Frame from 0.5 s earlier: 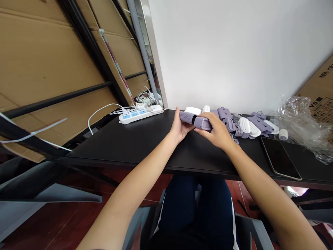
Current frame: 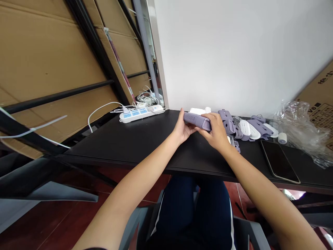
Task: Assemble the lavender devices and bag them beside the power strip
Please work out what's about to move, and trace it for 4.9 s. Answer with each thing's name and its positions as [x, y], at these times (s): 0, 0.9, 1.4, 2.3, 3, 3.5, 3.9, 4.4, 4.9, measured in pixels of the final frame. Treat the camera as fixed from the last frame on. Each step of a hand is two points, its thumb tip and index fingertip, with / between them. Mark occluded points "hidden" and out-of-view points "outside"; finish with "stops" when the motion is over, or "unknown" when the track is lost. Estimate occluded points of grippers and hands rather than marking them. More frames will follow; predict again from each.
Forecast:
lavender device with white oval brush: [196, 119] [192, 117] [191, 117] stops
left hand: [182, 109]/[193, 114] [180, 109]/[190, 113] [179, 109]/[189, 113] [178, 108]/[187, 113] stops

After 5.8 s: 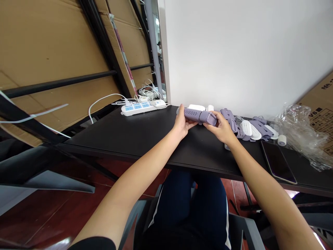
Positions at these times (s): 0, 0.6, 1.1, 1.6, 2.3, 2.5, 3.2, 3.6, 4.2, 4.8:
lavender device with white oval brush: [194, 114] [197, 114] [196, 115] [196, 116] [190, 117] [190, 115] [174, 106] [180, 109] [212, 114] [206, 118]
clear plastic bag: hidden hidden hidden hidden [296, 125] [321, 108] [201, 115] [200, 105] [182, 101] [185, 106]
left hand: [182, 105]/[188, 110] [183, 103]/[188, 108] [182, 104]/[186, 106] [193, 106]/[194, 106] [183, 108]/[187, 108] [183, 105]/[188, 105] [164, 95]/[180, 95] [171, 98]/[180, 99] [169, 103]/[164, 96] [182, 103]/[175, 95]
right hand: [204, 124]/[206, 113] [202, 126]/[204, 111] [202, 123]/[206, 108] [196, 129]/[205, 110] [308, 138]/[301, 137] [328, 108]/[318, 107] [206, 109]/[206, 110] [190, 115]/[191, 114] [222, 114]/[220, 115] [216, 117]/[212, 118]

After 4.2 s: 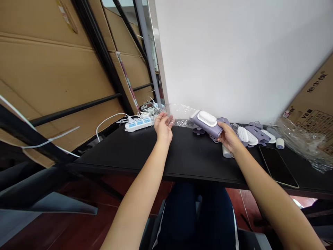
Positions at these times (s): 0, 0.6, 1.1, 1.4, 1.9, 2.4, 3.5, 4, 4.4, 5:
lavender device with white oval brush: [207, 124] [202, 128] [201, 127] [200, 127] [200, 127] [201, 129] [201, 128] [198, 127] [198, 127] [200, 122]
clear plastic bag: [178, 115] [182, 119] [185, 118] [183, 117] [187, 118] [191, 118] [186, 114] [185, 112] [184, 108] [201, 131]
left hand: [167, 117]/[163, 112] [179, 116]/[172, 110] [190, 119]/[182, 112] [181, 114]/[181, 111] [194, 123]/[185, 112] [193, 126]/[192, 114] [184, 117]/[181, 113] [188, 117]/[194, 119] [191, 118]/[195, 118] [204, 130]/[206, 132]
right hand: [217, 123]/[216, 124] [211, 126]/[208, 128] [210, 126]/[208, 125] [209, 127]/[207, 127] [206, 130]/[207, 122] [206, 131]/[206, 122] [207, 130]/[210, 119] [206, 127]/[209, 119] [204, 129]/[206, 122] [205, 131]/[208, 119]

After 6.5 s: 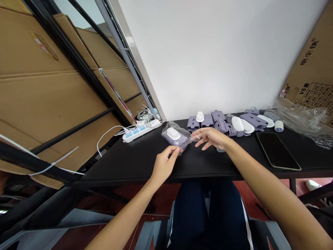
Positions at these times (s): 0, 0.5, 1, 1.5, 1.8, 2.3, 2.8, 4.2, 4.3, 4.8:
lavender device with white oval brush: [175, 136] [165, 140] [144, 140] stops
clear plastic bag: [176, 136] [166, 138] [145, 139] [141, 144] stops
lavender slotted sleeve: [194, 124] [194, 124] [194, 124] [196, 121] [200, 122] [186, 123] [183, 124] [176, 119] stops
white oval brush: [200, 116] [200, 116] [200, 116] [199, 116] [200, 115] [189, 132] hidden [182, 136] stops
small white roller: [220, 142] [220, 142] [220, 142] [220, 142] [220, 142] [220, 142] [220, 142] [209, 139] [208, 139] [199, 137]
clear plastic cap: [221, 149] [221, 149] [221, 149] [221, 149] [221, 149] [221, 149] [221, 149] [212, 143] [210, 143] [199, 139]
left hand: [179, 149]/[182, 151] [151, 142]/[151, 141] [128, 143]/[123, 141] [199, 120]/[197, 114] [202, 119]/[201, 114] [187, 133]/[190, 128] [200, 126]/[202, 123] [173, 110]/[177, 115] [174, 111]/[178, 116] [174, 110]/[175, 114]
right hand: [196, 138]/[192, 136] [189, 146]/[187, 145] [194, 140]/[193, 139] [221, 117]/[218, 110] [237, 110]/[235, 103] [237, 107]/[234, 103] [221, 119]/[226, 119] [212, 136]/[213, 134] [211, 135]/[212, 134] [199, 139]/[200, 129]

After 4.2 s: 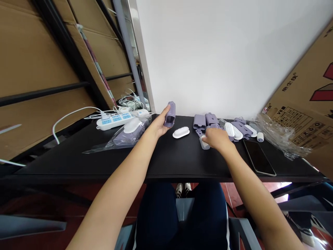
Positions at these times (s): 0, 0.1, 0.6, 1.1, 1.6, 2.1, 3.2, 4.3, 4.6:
lavender slotted sleeve: [170, 115] [171, 115] [170, 114] [167, 113] [171, 116] [174, 111] [185, 122] [185, 121] [187, 120]
small white roller: [204, 140] [203, 140] [195, 138] [198, 132] [202, 124] [206, 115] [200, 115] [195, 115] [195, 115]
clear plastic cap: [205, 144] [204, 144] [194, 139] [197, 135] [200, 136] [203, 138] stops
left hand: [170, 105]/[172, 110] [171, 105]/[173, 112] [171, 105]/[170, 109] [163, 105]/[168, 108] [169, 110]/[171, 111] [178, 112]/[173, 106] [186, 129]/[191, 116] [187, 128]/[187, 114] [189, 126]/[189, 112]
right hand: [206, 138]/[206, 136] [205, 137]/[205, 135] [193, 139]/[194, 129] [200, 126]/[196, 131] [197, 130]/[201, 129] [204, 114]/[203, 115] [206, 108]/[198, 112] [193, 114]/[191, 115] [193, 115]/[190, 111]

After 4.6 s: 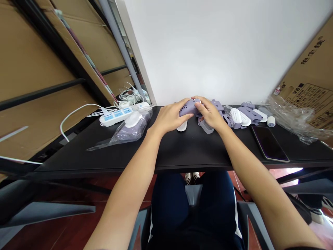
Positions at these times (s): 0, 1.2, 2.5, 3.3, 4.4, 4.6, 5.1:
lavender slotted sleeve: [189, 108] [170, 99] [188, 118] [191, 118] [190, 118] [189, 116] [174, 101]
small white roller: [197, 101] [168, 78] [198, 103] [200, 103] [198, 102] [197, 99] hidden
clear plastic cap: [207, 128] [207, 128] [201, 100] [200, 100] [197, 100] [197, 98] hidden
left hand: [191, 115]/[190, 100] [169, 88]/[168, 84] [195, 110]/[195, 104] [197, 110]/[197, 104] [196, 110]/[196, 102] [195, 106]/[191, 95] [161, 92]/[157, 97]
right hand: [194, 102]/[191, 99] [206, 113]/[209, 115] [203, 102]/[200, 99] [204, 100]/[200, 97] [201, 103]/[198, 99] [205, 99]/[201, 94] [209, 108]/[207, 113]

